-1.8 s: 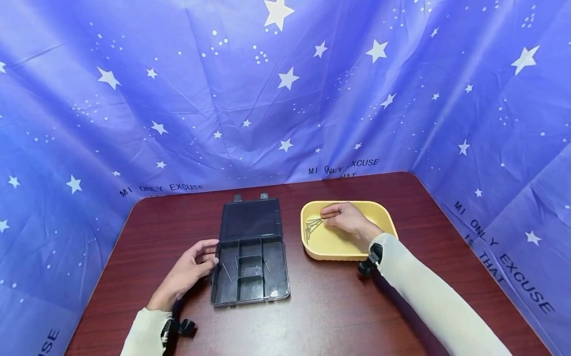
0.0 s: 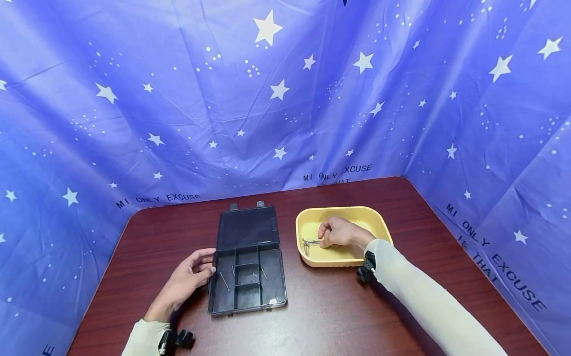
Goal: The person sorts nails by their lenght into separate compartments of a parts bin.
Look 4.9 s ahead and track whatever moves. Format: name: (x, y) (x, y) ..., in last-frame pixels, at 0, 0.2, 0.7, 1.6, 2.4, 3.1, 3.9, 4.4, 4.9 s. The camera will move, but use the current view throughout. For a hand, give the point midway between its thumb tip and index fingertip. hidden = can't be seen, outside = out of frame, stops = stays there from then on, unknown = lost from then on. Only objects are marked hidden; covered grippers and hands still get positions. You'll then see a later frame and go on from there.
long silver nail: hidden hidden (312, 244) (312, 232) (324, 214) (326, 196) (295, 213) (255, 231) (235, 252)
right hand: (326, 245) (326, 248) (327, 247) (325, 229) (330, 198) (329, 179) (295, 197) (253, 215) (233, 234)

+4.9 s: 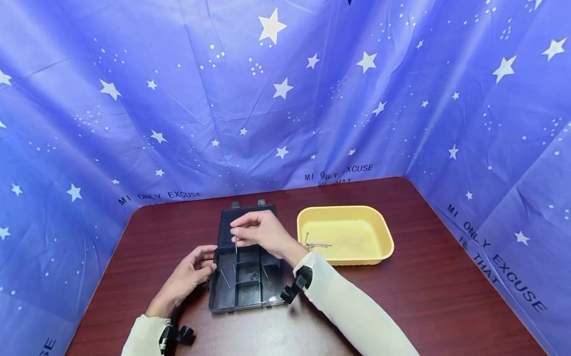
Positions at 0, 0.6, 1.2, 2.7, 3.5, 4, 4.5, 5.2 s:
long silver nail: (236, 250) (228, 262) (223, 279) stops
right hand: (234, 231) (228, 250) (231, 247) (294, 219) (309, 233) (311, 242) (312, 252) (314, 259)

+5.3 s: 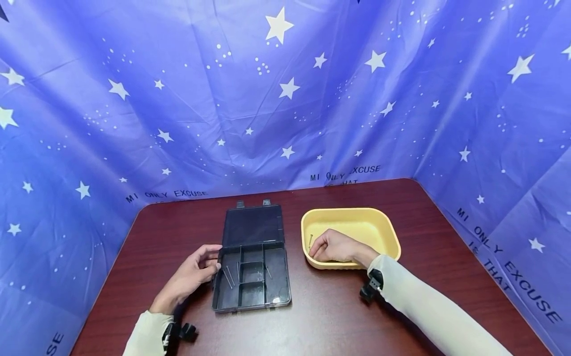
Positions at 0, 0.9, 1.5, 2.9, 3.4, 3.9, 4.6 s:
short silver nail: hidden hidden (317, 243) (316, 197) (302, 203) (287, 221) (274, 248)
right hand: (318, 262) (316, 255) (319, 236) (319, 194) (305, 200) (288, 217) (274, 244)

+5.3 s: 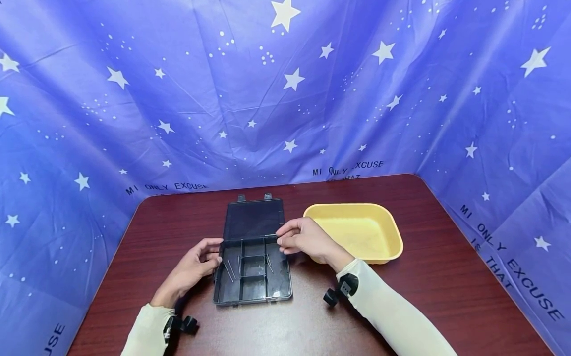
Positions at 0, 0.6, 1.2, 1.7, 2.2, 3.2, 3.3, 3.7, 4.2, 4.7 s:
right hand: (281, 241) (281, 237) (292, 228) (313, 220) (325, 229) (325, 249) (326, 250) (326, 254) stops

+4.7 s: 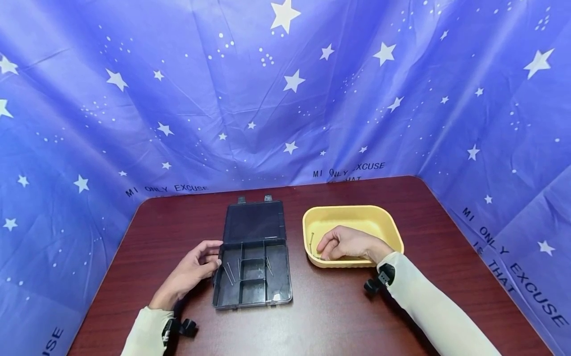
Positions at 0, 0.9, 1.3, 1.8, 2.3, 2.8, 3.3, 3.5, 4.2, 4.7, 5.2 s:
long silver nail: hidden hidden (325, 252) (329, 246) (333, 241) (333, 222) (329, 216) (328, 217) (308, 228) (287, 246) (281, 254)
right hand: (328, 258) (327, 254) (327, 251) (330, 243) (333, 235) (333, 216) (330, 208) (330, 207) (308, 221) (288, 238) (281, 247)

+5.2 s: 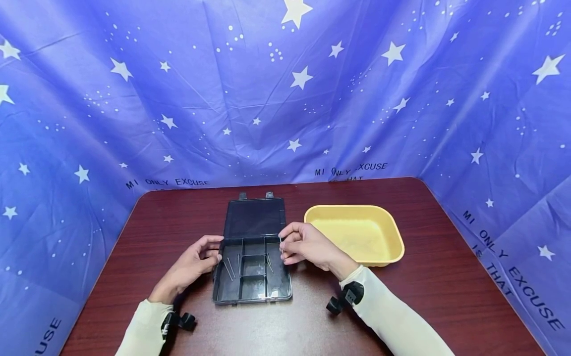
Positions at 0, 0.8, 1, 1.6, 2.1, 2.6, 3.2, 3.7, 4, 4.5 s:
long silver nail: (283, 251) (259, 255) (250, 256) (238, 262) stops
right hand: (284, 245) (259, 249) (250, 252) (239, 257) (244, 254) (250, 248) (274, 233) (305, 219) (314, 218) (317, 223)

